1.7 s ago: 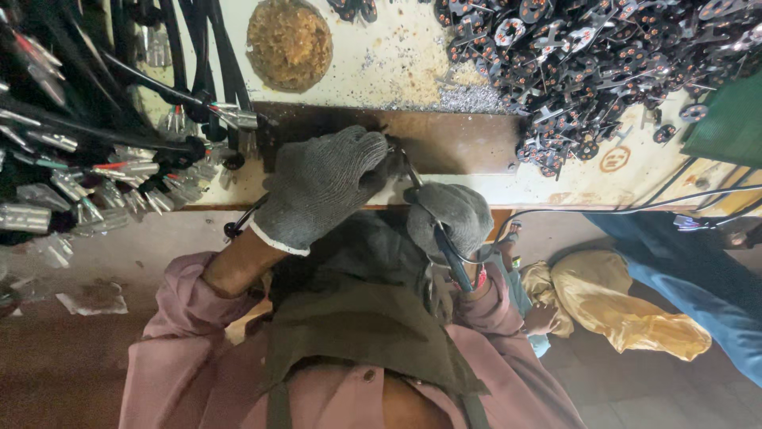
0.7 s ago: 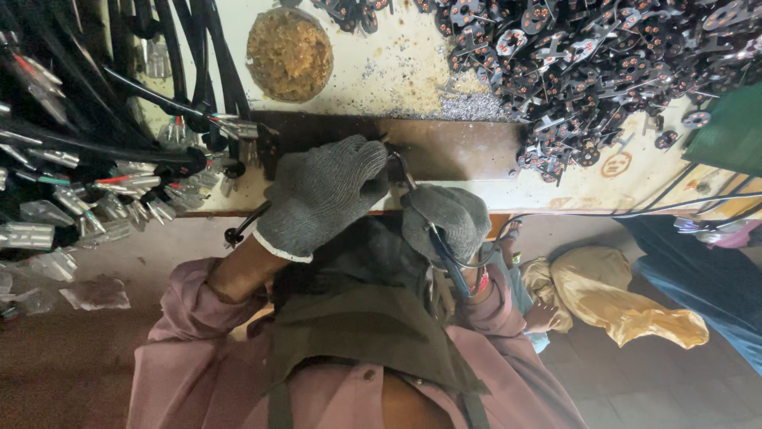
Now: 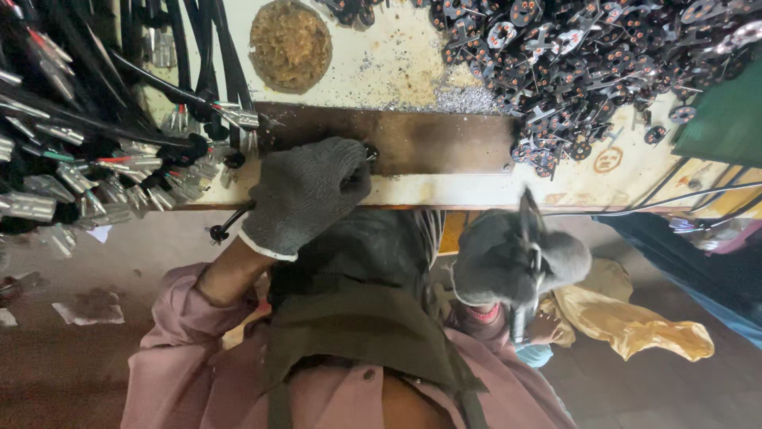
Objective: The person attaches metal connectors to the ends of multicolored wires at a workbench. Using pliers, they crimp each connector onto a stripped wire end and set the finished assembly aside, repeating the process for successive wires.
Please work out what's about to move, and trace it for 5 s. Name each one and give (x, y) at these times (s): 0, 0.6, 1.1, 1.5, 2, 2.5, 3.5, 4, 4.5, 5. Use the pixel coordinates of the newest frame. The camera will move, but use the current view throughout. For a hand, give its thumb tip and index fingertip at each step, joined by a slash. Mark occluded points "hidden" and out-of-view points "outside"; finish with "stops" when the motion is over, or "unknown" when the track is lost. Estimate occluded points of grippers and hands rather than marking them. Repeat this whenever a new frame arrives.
soldering iron with blue handle: (530, 262) (492, 240) (429, 181) (442, 215) (440, 217) (454, 201) (451, 208) (449, 199) (460, 209) (457, 201)
black cable with red and green wires: (242, 211) (255, 207) (259, 204) (265, 210) (276, 223) (380, 177) (391, 177) (387, 172) (405, 177) (242, 45)
round black and metal connector: (370, 155) (391, 154) (390, 151) (390, 149) (390, 143) (372, 143) (389, 155) (380, 140) (399, 150) (395, 151)
left hand: (367, 168)/(361, 164) (384, 169)/(377, 167) (389, 182)/(375, 170) (389, 161)/(373, 159) (389, 157)/(379, 151) (372, 184)/(375, 172) (382, 184)/(383, 179) (376, 177)/(375, 167) (389, 189)/(388, 185) (243, 43)/(244, 42)
right hand: (491, 229)/(488, 209) (450, 210)/(459, 197) (403, 155)/(432, 137) (415, 177)/(419, 174) (393, 189)/(406, 181) (410, 189)/(439, 161) (414, 184)/(456, 173) (397, 181)/(433, 156) (411, 179)/(447, 172) (422, 176)/(454, 173)

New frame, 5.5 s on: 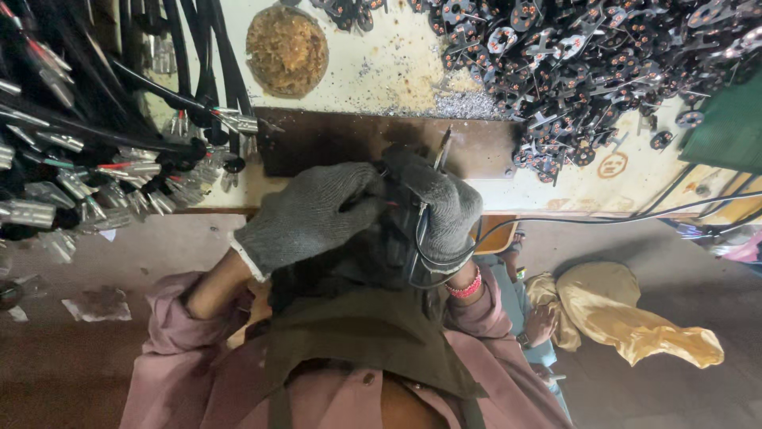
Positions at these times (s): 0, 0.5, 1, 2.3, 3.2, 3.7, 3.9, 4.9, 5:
soldering iron with blue handle: (425, 209) (424, 203) (430, 203) (423, 234) (419, 238) (431, 229) (429, 228) (475, 212) (498, 173)
black cable with red and green wires: (381, 203) (386, 181) (251, 214) (255, 218) (255, 217) (256, 218) (256, 216) (229, 221) (229, 220)
round black and metal connector: (391, 156) (386, 157) (386, 159) (385, 161) (387, 157) (388, 157) (387, 159) (352, 150) (352, 150)
left hand: (370, 206)/(370, 193) (377, 193)/(377, 178) (374, 167)/(366, 165) (381, 192)/(372, 174) (383, 188)/(373, 172) (380, 189)/(373, 171) (385, 188)/(371, 174) (341, 161)/(340, 157) (343, 160)/(343, 157)
right hand: (397, 196)/(407, 172) (399, 182)/(411, 159) (385, 179)/(400, 145) (399, 227)/(413, 212) (403, 217)/(409, 207) (428, 198)/(421, 204) (405, 209)/(417, 202) (457, 169)/(458, 160) (476, 119)/(480, 117)

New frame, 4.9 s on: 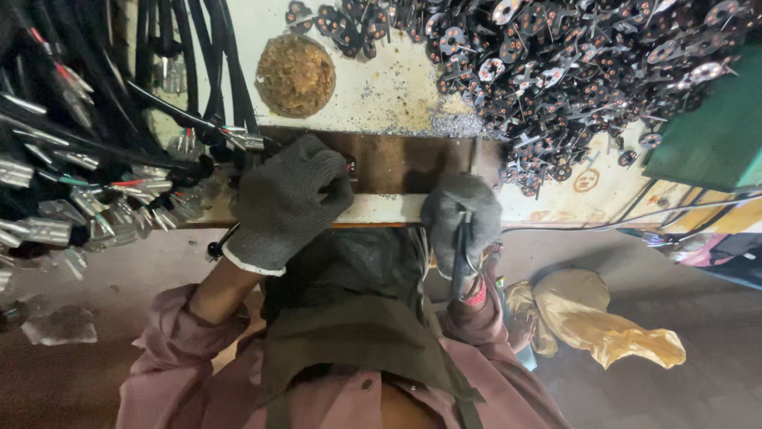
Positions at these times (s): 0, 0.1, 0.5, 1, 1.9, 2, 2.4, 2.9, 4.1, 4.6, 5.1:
soldering iron with blue handle: (464, 224) (485, 188) (471, 223) (421, 216) (420, 223) (441, 245) (475, 220) (466, 206) (467, 234) (446, 220) (434, 226)
black cable with red and green wires: (230, 235) (230, 234) (229, 235) (229, 237) (256, 234) (330, 200) hidden hidden hidden hidden hidden
black cable with red and green wires: hidden hidden hidden hidden hidden hidden hidden hidden (380, 219) (371, 200) (372, 200)
round black and metal connector: (350, 166) (350, 166) (349, 162) (350, 165) (379, 183) (377, 173) hidden hidden hidden hidden hidden
left hand: (339, 176)/(338, 173) (342, 175)/(342, 172) (342, 175)/(336, 175) (339, 174)/(334, 173) (360, 198)/(357, 169) (332, 206)/(321, 183) (482, 170)/(508, 121) (200, 81)/(170, 34) (358, 234)/(361, 216) (362, 216)/(362, 197) (363, 215)/(359, 200)
right hand: (447, 184)/(447, 175) (465, 139)/(469, 136) (419, 175)/(453, 171) (406, 192)/(404, 168) (400, 205)/(402, 195) (427, 200)/(418, 188) (469, 189)/(465, 165) (449, 178)/(464, 169) (475, 174)/(477, 176) (405, 199)/(431, 184) (384, 214)/(407, 195)

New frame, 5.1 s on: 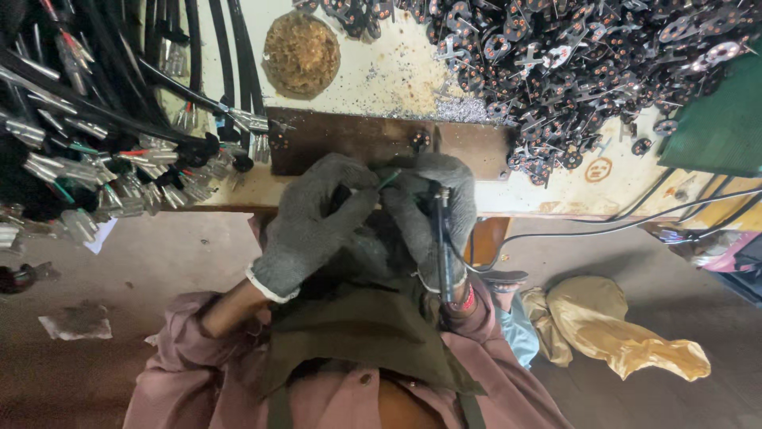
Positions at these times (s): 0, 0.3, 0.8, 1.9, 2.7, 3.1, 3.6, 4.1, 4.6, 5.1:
soldering iron with blue handle: (442, 214) (449, 211) (464, 218) (416, 199) (421, 232) (429, 231) (435, 229) (428, 228) stops
black cable with red and green wires: (379, 187) (383, 209) (399, 198) (246, 218) (248, 214) stops
round black and metal connector: (420, 141) (420, 141) (420, 141) (380, 148) (382, 152) stops
left hand: (370, 202)/(366, 186) (371, 210)/(373, 196) (390, 206)/(390, 197) (363, 165)/(352, 158) (377, 177)/(372, 167) (380, 184)/(374, 176) (383, 175)/(378, 164) (382, 183)/(377, 175) (381, 177)/(375, 169) (381, 184)/(376, 170)
right hand: (391, 203)/(414, 183) (391, 206)/(425, 171) (419, 191)/(462, 180) (378, 176)/(406, 163) (397, 221)/(413, 208) (403, 222)/(413, 209) (408, 216)/(417, 204) (402, 214)/(412, 205) (402, 216)/(412, 201) (398, 218)/(410, 205)

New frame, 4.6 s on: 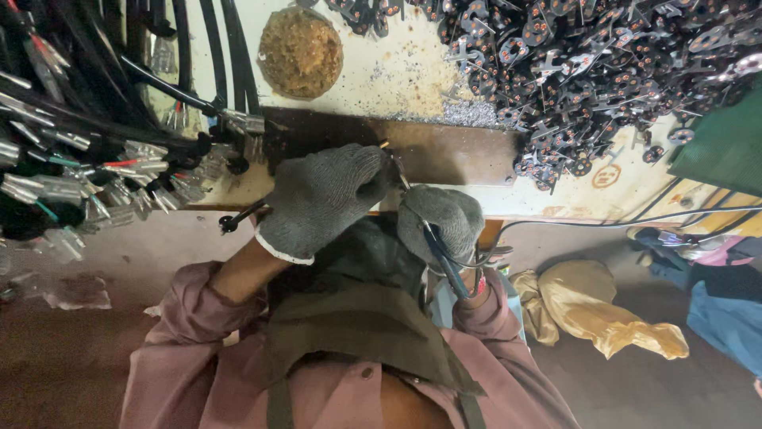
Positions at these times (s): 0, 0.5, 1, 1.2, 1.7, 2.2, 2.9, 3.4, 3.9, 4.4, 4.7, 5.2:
soldering iron with blue handle: (426, 226) (425, 229) (474, 248) (509, 267) (444, 210) (435, 232) (460, 212) (461, 201) (474, 204) (442, 214) (434, 212) (434, 205)
black cable with red and green wires: (250, 211) (250, 211) (237, 211) (243, 209) (245, 207) (256, 216) (388, 179) (380, 179) (264, 99) (369, 183) (392, 190) hidden
round black and metal connector: (387, 149) (387, 152) (375, 158) (383, 158) (393, 157) (381, 146) (384, 149) (390, 147) (221, 52) (361, 148) (370, 151) (383, 155)
left hand: (382, 176)/(377, 167) (382, 182)/(378, 168) (368, 176)/(362, 175) (377, 175)/(373, 174) (380, 178)/(370, 162) (380, 159)/(366, 158) (380, 187)/(378, 176) (385, 188)/(380, 182) (263, 117)/(261, 122) (362, 188)/(357, 174) (383, 190)/(384, 174) (385, 173)/(381, 163)
right hand: (402, 215)/(413, 201) (398, 216)/(412, 204) (464, 217)/(459, 218) (475, 219)/(456, 229) (403, 170)/(426, 168) (410, 199)/(418, 184) (407, 191)/(453, 168) (416, 185)/(461, 166) (433, 173)/(464, 168) (405, 182)/(428, 170) (405, 181)/(419, 166) (408, 181)/(414, 153)

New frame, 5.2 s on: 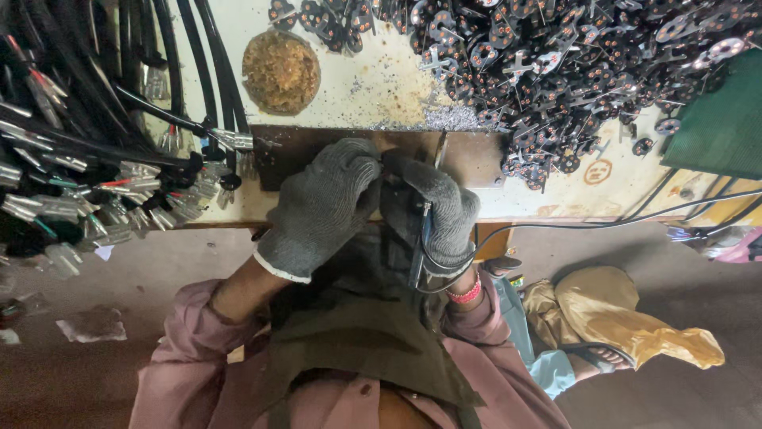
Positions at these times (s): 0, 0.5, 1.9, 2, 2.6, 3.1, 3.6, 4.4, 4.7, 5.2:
soldering iron with blue handle: (426, 212) (444, 245) (430, 241) (426, 244) (425, 242) (431, 254) (488, 280) (449, 193) (427, 211) (483, 279)
round black and metal connector: (372, 167) (386, 170) (386, 169) (385, 171) (389, 174) (388, 182) (361, 175) (349, 167) (349, 167) (362, 169)
left hand: (374, 183)/(370, 173) (374, 180)/(369, 168) (378, 194)/(375, 175) (377, 201)/(375, 178) (378, 207)/(376, 181) (376, 200)/(371, 185) (358, 183)/(352, 171) (343, 172)/(336, 170) (345, 172)/(341, 170) (357, 176)/(351, 174)
right hand: (400, 190)/(402, 162) (427, 224)/(426, 210) (404, 222)/(411, 219) (408, 218)/(411, 214) (404, 226)/(411, 217) (412, 234)/(417, 241) (455, 231)/(444, 220) (412, 164)/(445, 151) (418, 187)/(415, 164) (445, 212)/(453, 189)

